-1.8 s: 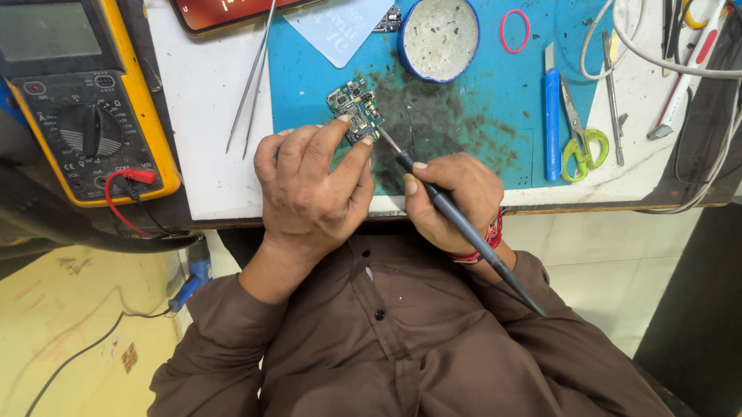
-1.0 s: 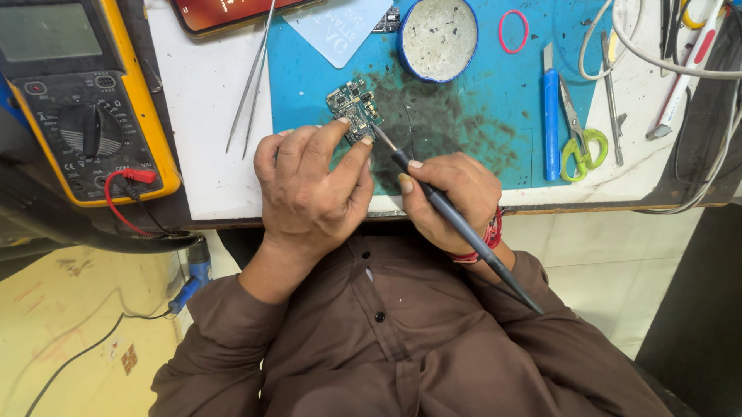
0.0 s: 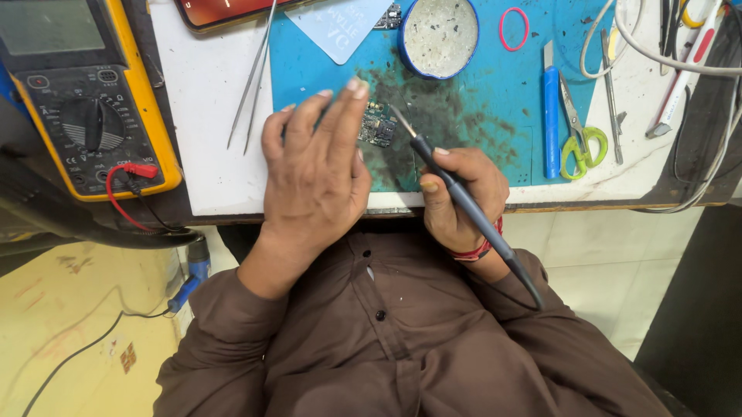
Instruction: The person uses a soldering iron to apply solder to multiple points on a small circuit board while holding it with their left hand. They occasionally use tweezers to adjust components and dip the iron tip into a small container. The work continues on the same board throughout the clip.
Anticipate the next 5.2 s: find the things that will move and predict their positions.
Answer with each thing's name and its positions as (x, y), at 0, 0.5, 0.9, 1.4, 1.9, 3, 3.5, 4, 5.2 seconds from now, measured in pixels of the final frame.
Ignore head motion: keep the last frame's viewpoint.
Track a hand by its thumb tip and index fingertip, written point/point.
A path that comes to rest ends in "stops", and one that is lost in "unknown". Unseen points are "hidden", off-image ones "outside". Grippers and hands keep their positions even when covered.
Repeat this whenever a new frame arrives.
grey soldering iron: (465, 202) (466, 214) (464, 214) (463, 213) (463, 214) (466, 215) (460, 206) (405, 161) (463, 195)
left hand: (353, 157)/(353, 97) (367, 152)/(357, 100) (369, 152)/(359, 102) (368, 153)/(358, 106) (369, 153)/(358, 108) (369, 152)/(357, 107) outside outside outside
right hand: (422, 175)/(441, 153) (425, 174)/(433, 171) (422, 170)/(431, 168) (422, 171)/(431, 170) (421, 172)/(432, 169) (424, 172)/(434, 173) (423, 166)/(429, 149) (365, 150)/(386, 105) (432, 163)/(441, 148)

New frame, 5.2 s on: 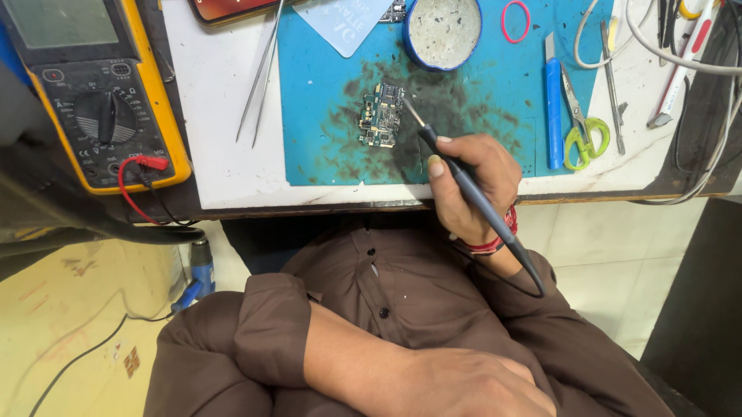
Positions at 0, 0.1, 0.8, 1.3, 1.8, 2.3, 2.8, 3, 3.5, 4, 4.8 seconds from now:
grey soldering iron: (468, 188) (466, 184) (409, 145) (427, 143) (436, 147) (491, 183) (487, 186) (486, 185) (487, 185) (485, 184) (484, 192)
left hand: outside outside outside outside outside (397, 181)/(395, 164) (387, 148)/(369, 77) stops
right hand: (436, 156)/(445, 141) (434, 155)/(443, 137) (395, 137)/(386, 101) (396, 137)/(407, 99) (398, 138)/(418, 98) (455, 150)/(461, 139) (440, 151)/(448, 146) stops

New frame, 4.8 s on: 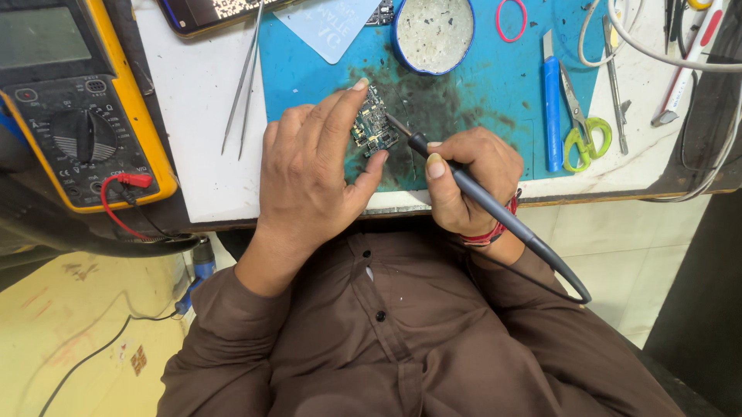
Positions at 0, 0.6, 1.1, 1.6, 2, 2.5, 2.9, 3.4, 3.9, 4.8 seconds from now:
grey soldering iron: (480, 197) (481, 197) (479, 197) (478, 197) (479, 197) (478, 167) (494, 197) (486, 197) (483, 198) (481, 203)
small green circuit board: (371, 122) (372, 121) (371, 121) (371, 121) (371, 121) (377, 128) (385, 130) stops
left hand: (381, 156)/(359, 82) (381, 155)/(359, 84) (382, 155)/(359, 84) (382, 155)/(359, 84) (381, 155)/(361, 86) (395, 169)/(351, 81) (393, 164)/(367, 88) (380, 154)/(366, 88) stops
right hand: (432, 155)/(441, 153) (434, 155)/(445, 155) (432, 155)/(442, 154) (432, 154)/(442, 155) (431, 154)/(442, 157) (438, 150)/(468, 126) (447, 156)/(453, 147) (434, 153)/(440, 147) (429, 153)/(437, 147) (430, 156)/(436, 152)

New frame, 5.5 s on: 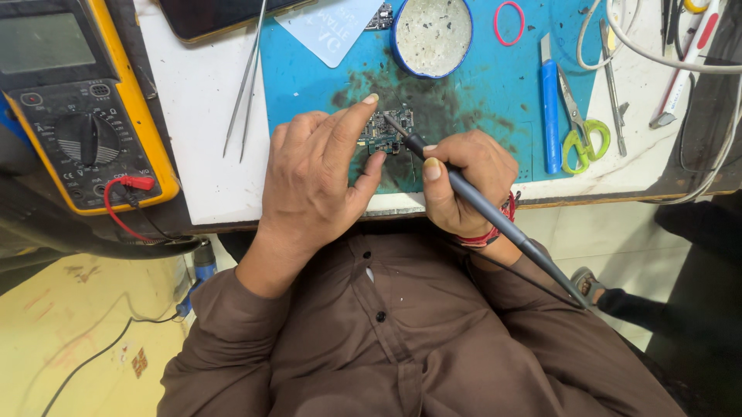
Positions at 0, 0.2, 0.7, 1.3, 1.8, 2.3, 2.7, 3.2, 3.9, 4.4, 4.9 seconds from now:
grey soldering iron: (479, 202) (478, 202) (481, 200) (488, 211) (485, 207) (483, 208) (482, 209) (483, 209) (481, 209) (479, 178) (489, 205)
small green circuit board: (385, 131) (384, 131) (384, 133) (373, 139) stops
right hand: (429, 156)/(437, 153) (428, 158)/(436, 155) (440, 161)/(449, 151) (435, 170)/(445, 166) (433, 167)/(442, 162) (431, 167)/(441, 163) (431, 167)/(442, 164) (431, 169)/(443, 163) (431, 167)/(441, 163) (438, 156)/(458, 128) (432, 159)/(437, 158)

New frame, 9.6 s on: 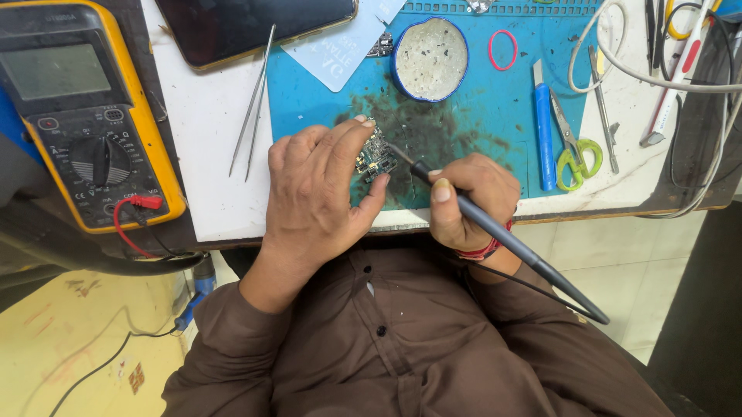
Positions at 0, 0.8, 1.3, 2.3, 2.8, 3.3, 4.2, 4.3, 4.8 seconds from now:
grey soldering iron: (489, 225) (463, 189) (457, 187) stops
purple banknotes: hidden (14, 188) (146, 164) (311, 238) (315, 259) (336, 251) (347, 251) (340, 246) (342, 237)
left hand: (381, 179)/(366, 123) (236, 198)/(136, 117) (206, 175)/(162, 138) (313, 257)/(309, 233) (302, 249)/(301, 237) (328, 241)/(337, 238) (336, 241)/(346, 231) (322, 235)/(329, 224) (332, 237)/(335, 236)
right hand: (438, 178)/(444, 177) (434, 153)/(438, 132) (428, 161)/(435, 137) (424, 153)/(437, 138) stops

